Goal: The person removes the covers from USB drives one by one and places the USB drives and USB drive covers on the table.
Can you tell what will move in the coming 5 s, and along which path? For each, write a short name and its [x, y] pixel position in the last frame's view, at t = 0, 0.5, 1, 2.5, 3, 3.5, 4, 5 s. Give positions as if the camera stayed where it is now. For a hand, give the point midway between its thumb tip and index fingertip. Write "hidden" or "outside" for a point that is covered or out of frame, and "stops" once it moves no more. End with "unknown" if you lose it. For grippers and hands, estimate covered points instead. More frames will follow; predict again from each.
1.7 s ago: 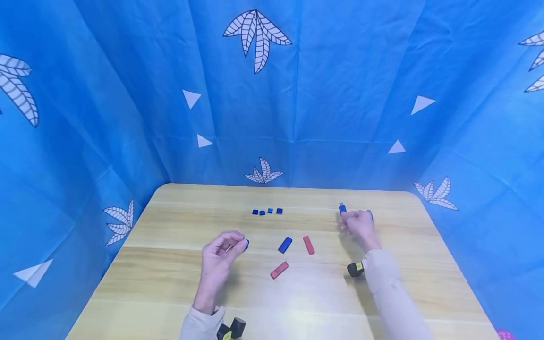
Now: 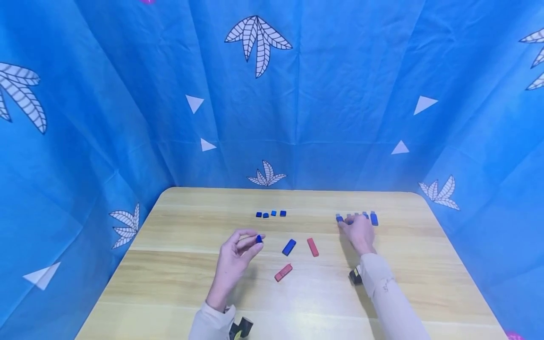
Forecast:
dark blue USB cover: [259, 239] [269, 234] [281, 217] [296, 214] stops
left hand: [257, 241] [268, 235] [281, 217] [293, 215] [292, 213] [281, 201] [259, 229] [245, 267]
right hand: [339, 222] [342, 229] [354, 208] [345, 233] [344, 240] [348, 235] [330, 235] [287, 247]

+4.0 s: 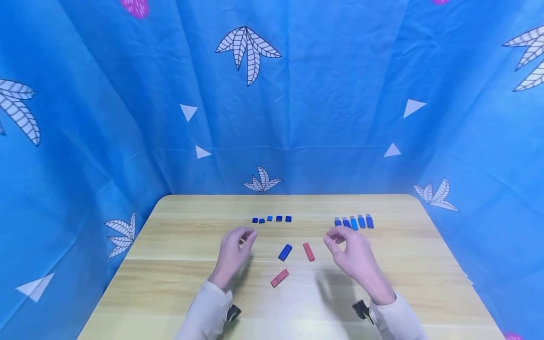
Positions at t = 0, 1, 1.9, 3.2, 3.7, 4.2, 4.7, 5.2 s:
dark blue USB drive: [285, 252] [285, 251] [286, 252] [279, 244] [286, 265] [322, 245] [322, 211] [331, 200]
dark blue USB cover: hidden hidden [280, 253] [274, 240] [276, 261] [200, 247] [236, 254] [242, 253]
left hand: [253, 234] [239, 273] [247, 276] [268, 251] [276, 269] [196, 249] [231, 255] [245, 254]
right hand: [323, 239] [282, 251] [283, 257] [280, 256] [284, 276] [326, 257] [322, 223] [330, 208]

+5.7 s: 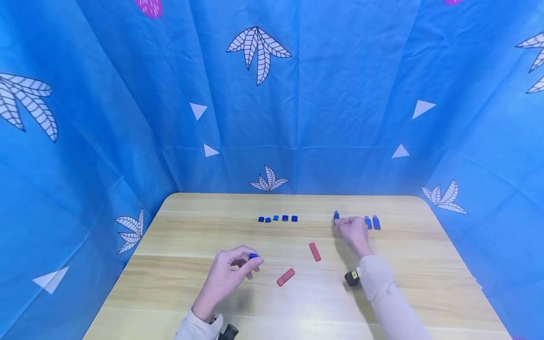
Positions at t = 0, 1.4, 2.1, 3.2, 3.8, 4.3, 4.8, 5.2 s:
dark blue USB cover: [253, 256] [273, 233] [298, 217] hidden [302, 218] [298, 218] stops
left hand: [258, 261] [273, 235] [296, 217] [301, 213] [301, 226] [297, 226] [283, 215] [262, 232]
right hand: [334, 226] [349, 228] [346, 231] [350, 246] [346, 249] [344, 248] [334, 242] [324, 239]

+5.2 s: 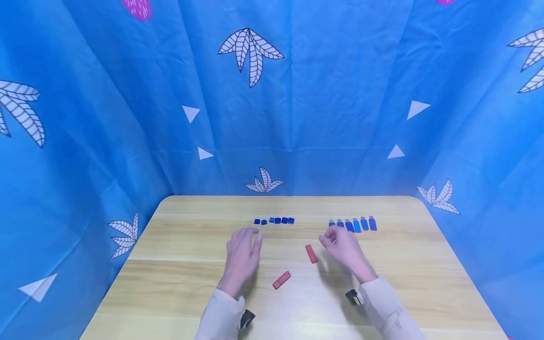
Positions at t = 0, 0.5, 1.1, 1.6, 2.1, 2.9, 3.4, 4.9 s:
red USB drive: [311, 253] [311, 253] [309, 252] [308, 246] [308, 229] [291, 243] [291, 244] [311, 242]
red USB cover: hidden hidden [306, 248] [307, 242] [307, 223] [286, 234] [285, 235] [234, 214]
left hand: [257, 234] [242, 254] [243, 262] [250, 262] [259, 254] [287, 238] [282, 234] [226, 215]
right hand: [319, 241] [309, 256] [310, 260] [308, 258] [307, 242] [287, 257] [286, 256] [309, 257]

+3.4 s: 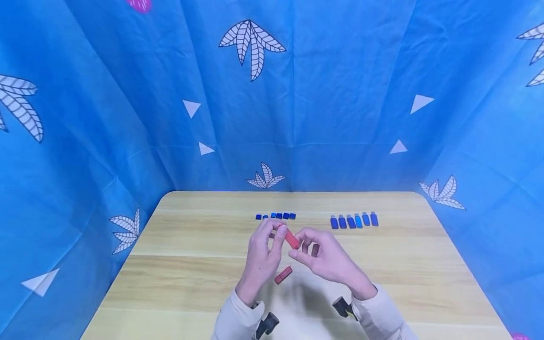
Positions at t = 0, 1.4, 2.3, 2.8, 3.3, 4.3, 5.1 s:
red USB drive: [292, 241] [313, 239] [325, 203] [327, 218] [326, 223] stops
red USB cover: [286, 231] [235, 210] [252, 227] [256, 231] [262, 233] [283, 218] [299, 214]
left hand: [284, 230] [227, 211] [251, 231] [253, 232] [262, 234] [281, 218] [297, 214]
right hand: [287, 253] [311, 253] [322, 212] [325, 229] [326, 234] [330, 230] [330, 237]

